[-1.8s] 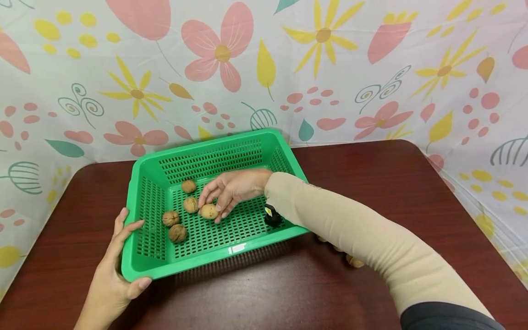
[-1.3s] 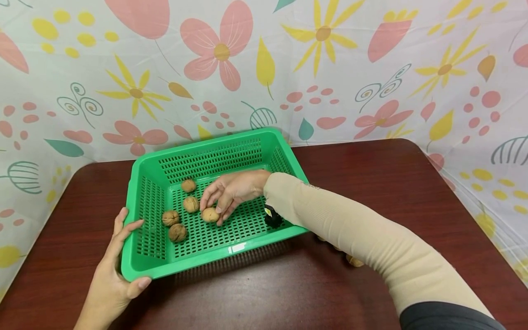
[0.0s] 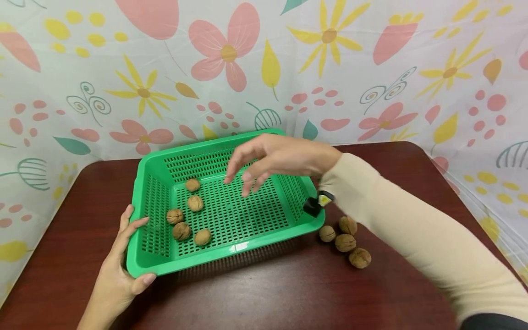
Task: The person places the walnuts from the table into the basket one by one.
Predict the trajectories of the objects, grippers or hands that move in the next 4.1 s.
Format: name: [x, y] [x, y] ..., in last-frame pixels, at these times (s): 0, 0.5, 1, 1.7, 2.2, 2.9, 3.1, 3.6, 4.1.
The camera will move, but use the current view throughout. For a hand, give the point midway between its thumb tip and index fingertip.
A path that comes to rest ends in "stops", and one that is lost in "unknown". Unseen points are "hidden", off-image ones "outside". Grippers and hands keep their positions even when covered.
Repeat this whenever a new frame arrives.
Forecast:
brown oval walnut: [360, 258] [360, 258] [360, 258] [360, 258] [360, 258] [363, 242] [356, 225] [304, 178] [238, 155]
right hand: [244, 180] [335, 186] [380, 218] [378, 249] [368, 256] [372, 240] [364, 222] [313, 176] [248, 150]

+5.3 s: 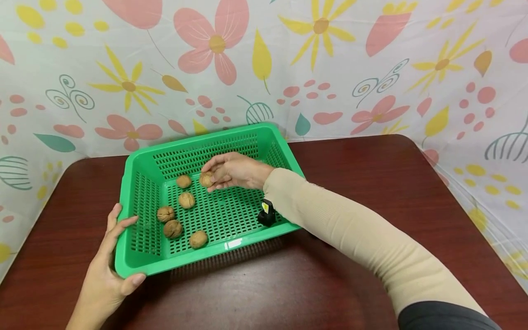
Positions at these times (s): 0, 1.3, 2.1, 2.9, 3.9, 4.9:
brown oval walnut: [207, 179] [217, 206] stops
large tan walnut: [340, 219] [340, 219] [340, 219] [340, 219] [341, 219] [334, 193]
right hand: [214, 174] [214, 176] [236, 154] [336, 183] [349, 216] [341, 191]

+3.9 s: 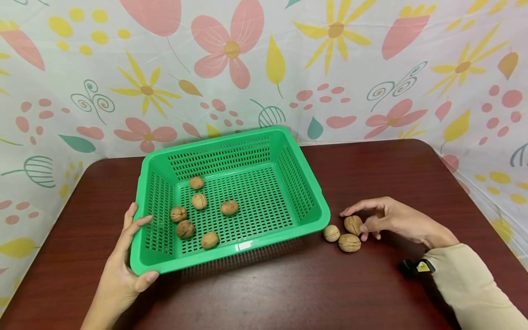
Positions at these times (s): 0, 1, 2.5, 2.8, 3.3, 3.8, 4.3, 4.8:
large tan walnut: [353, 225] [347, 198] [221, 160] [221, 166] [223, 174] [223, 177] [212, 189] [212, 189]
right hand: [362, 222] [354, 196] [229, 155] [227, 162] [230, 171] [230, 173] [230, 168] [231, 154]

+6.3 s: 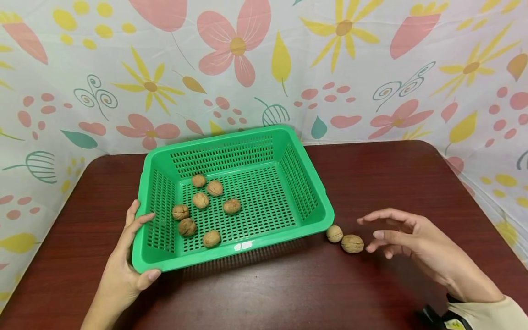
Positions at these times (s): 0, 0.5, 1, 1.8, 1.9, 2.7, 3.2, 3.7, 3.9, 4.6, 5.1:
large ridged walnut: [352, 244] [352, 244] [352, 244] [354, 247] [356, 247] [349, 199] [268, 162] [232, 152] [229, 162] [231, 170] [226, 181]
right hand: [378, 226] [372, 237] [367, 242] [368, 246] [370, 246] [362, 194] [277, 156] [241, 146] [238, 156] [239, 164] [240, 162]

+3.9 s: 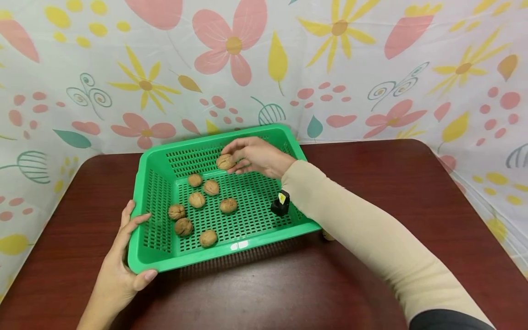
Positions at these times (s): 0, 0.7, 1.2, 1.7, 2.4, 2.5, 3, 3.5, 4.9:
large ridged walnut: [225, 161] [227, 169] [223, 180] stops
small pale walnut: [328, 235] [328, 235] [328, 235] [328, 235] [328, 235] [328, 235] [328, 235] [328, 235] [336, 227]
right hand: [235, 156] [235, 164] [237, 161] [236, 156] [277, 144] [290, 150] [338, 178] [351, 211] [344, 225]

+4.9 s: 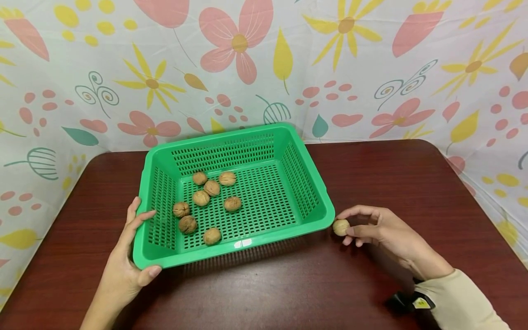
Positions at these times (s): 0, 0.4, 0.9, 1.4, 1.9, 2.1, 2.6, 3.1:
small pale walnut: [341, 227] [352, 206] [316, 170] [247, 156] [218, 170] [218, 177] [215, 195] [203, 213]
right hand: [349, 225] [362, 202] [324, 166] [255, 153] [225, 166] [225, 174] [222, 191] [223, 193]

